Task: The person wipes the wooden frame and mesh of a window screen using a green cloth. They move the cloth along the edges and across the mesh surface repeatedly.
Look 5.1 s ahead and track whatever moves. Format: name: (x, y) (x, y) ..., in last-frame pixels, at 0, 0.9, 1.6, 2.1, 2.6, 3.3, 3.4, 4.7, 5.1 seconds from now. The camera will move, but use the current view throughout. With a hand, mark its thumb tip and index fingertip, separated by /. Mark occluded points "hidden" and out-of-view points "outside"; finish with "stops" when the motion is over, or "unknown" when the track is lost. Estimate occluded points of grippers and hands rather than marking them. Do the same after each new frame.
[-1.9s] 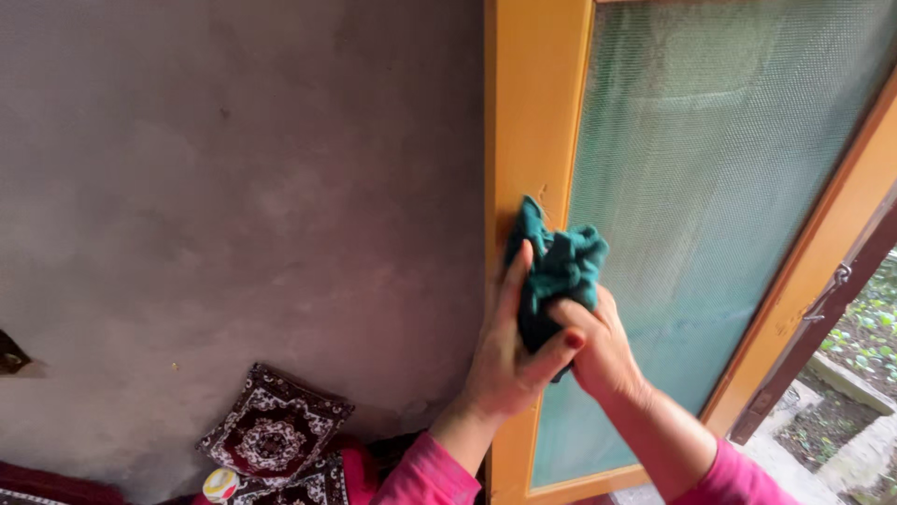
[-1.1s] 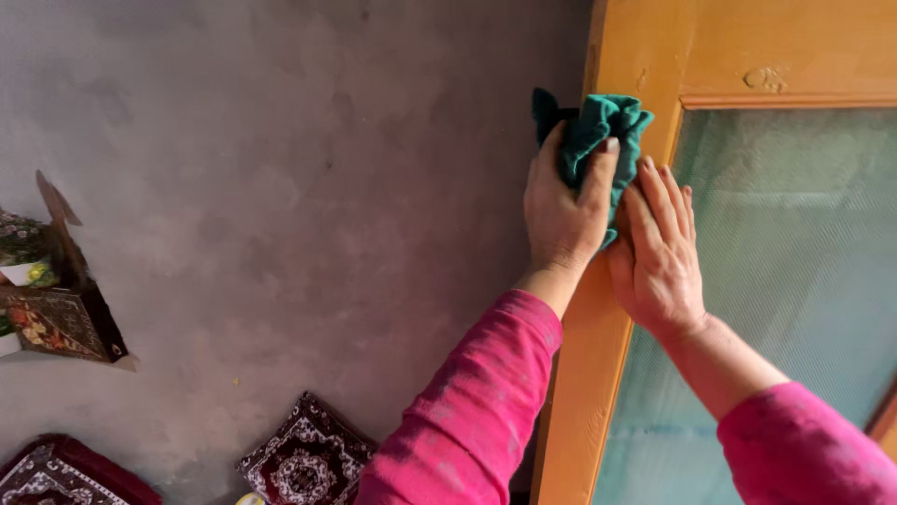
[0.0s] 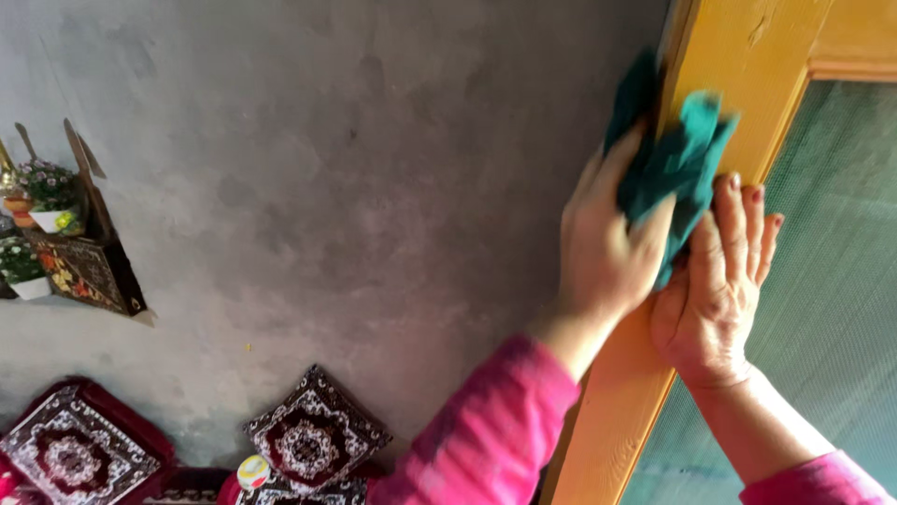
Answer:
green cloth: (667, 161) (602, 342) (597, 354) (623, 267) (613, 293) (629, 261) (632, 254) (549, 397) (508, 498)
left hand: (663, 192)/(638, 144) (616, 351)/(585, 296) (612, 364)/(581, 308) (625, 295)/(594, 248) (620, 317)/(591, 273) (628, 289)/(599, 247) (630, 287)/(602, 243) (557, 415)/(536, 371) (522, 503)/(502, 461)
right hand: (682, 259)/(699, 199) (680, 263)/(696, 208) (674, 275)/(686, 221) (648, 295)/(668, 245) (644, 314)/(655, 271) (642, 318)/(657, 275) (641, 319)/(658, 276) (574, 455)/(578, 422) outside/(554, 470)

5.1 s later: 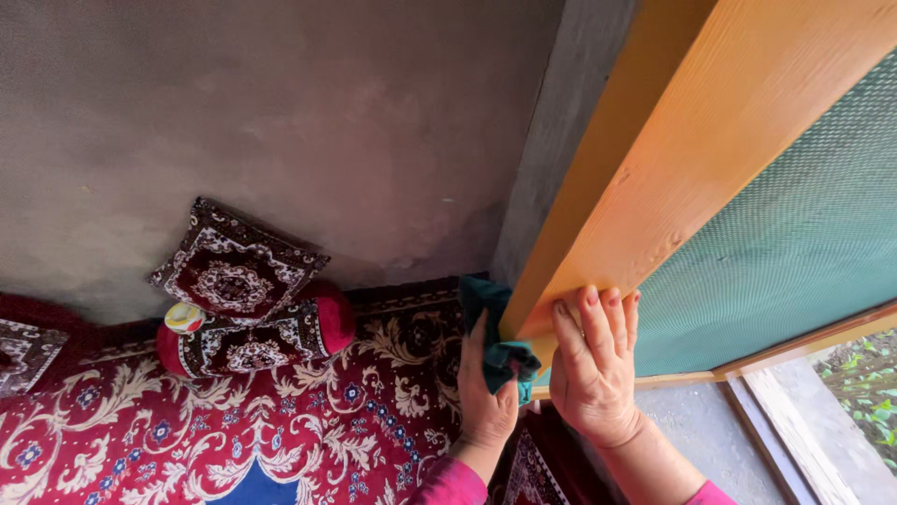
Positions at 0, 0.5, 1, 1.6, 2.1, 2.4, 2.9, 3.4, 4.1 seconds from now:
green cloth: (500, 341) (481, 368) (474, 373) (471, 389) (477, 392) (498, 375) (562, 298) (599, 240) outside
left hand: (520, 343)/(486, 300) (494, 378)/(468, 340) (487, 389)/(463, 350) (480, 397)/(460, 366) (464, 383)/(470, 366) (485, 375)/(490, 353) (556, 323)/(548, 290) (592, 272)/(586, 217) outside
right hand: (573, 340)/(561, 302) (533, 387)/(532, 360) (511, 406)/(508, 378) (507, 414)/(503, 387) (503, 423)/(499, 390) (530, 395)/(529, 366) (593, 362)/(607, 325) (643, 313)/(650, 260) outside

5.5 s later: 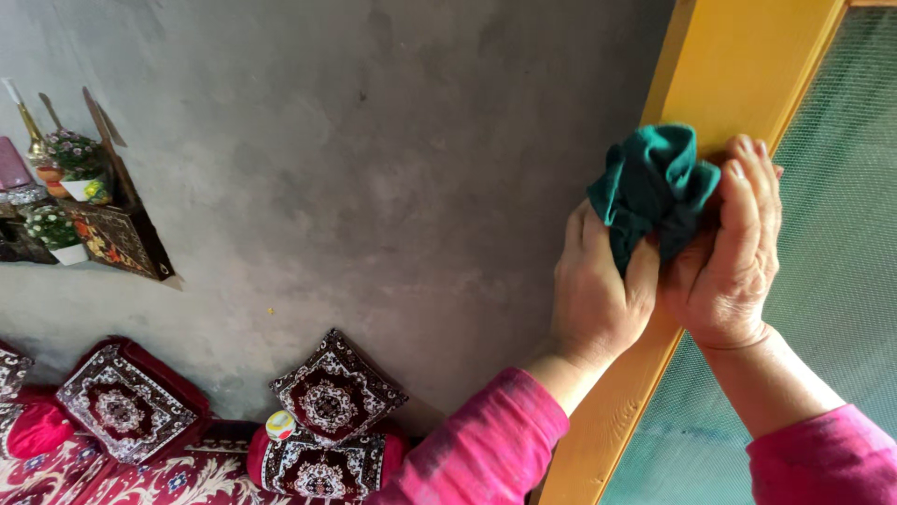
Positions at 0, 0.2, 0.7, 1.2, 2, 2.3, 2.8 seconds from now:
green cloth: (652, 189) (712, 75) (676, 168) (723, 64) (709, 94) (662, 201) (694, 120)
left hand: (651, 233)/(616, 185) (689, 143)/(635, 72) (656, 221)/(645, 160) (712, 72)/(696, 31) (689, 131)/(662, 66) (640, 256)/(623, 200) (670, 168)/(644, 113)
right hand: (703, 216)/(731, 170) (703, 217)/(717, 168) (704, 221)/(725, 180) (711, 229)/(714, 179) (702, 212)/(710, 182) stops

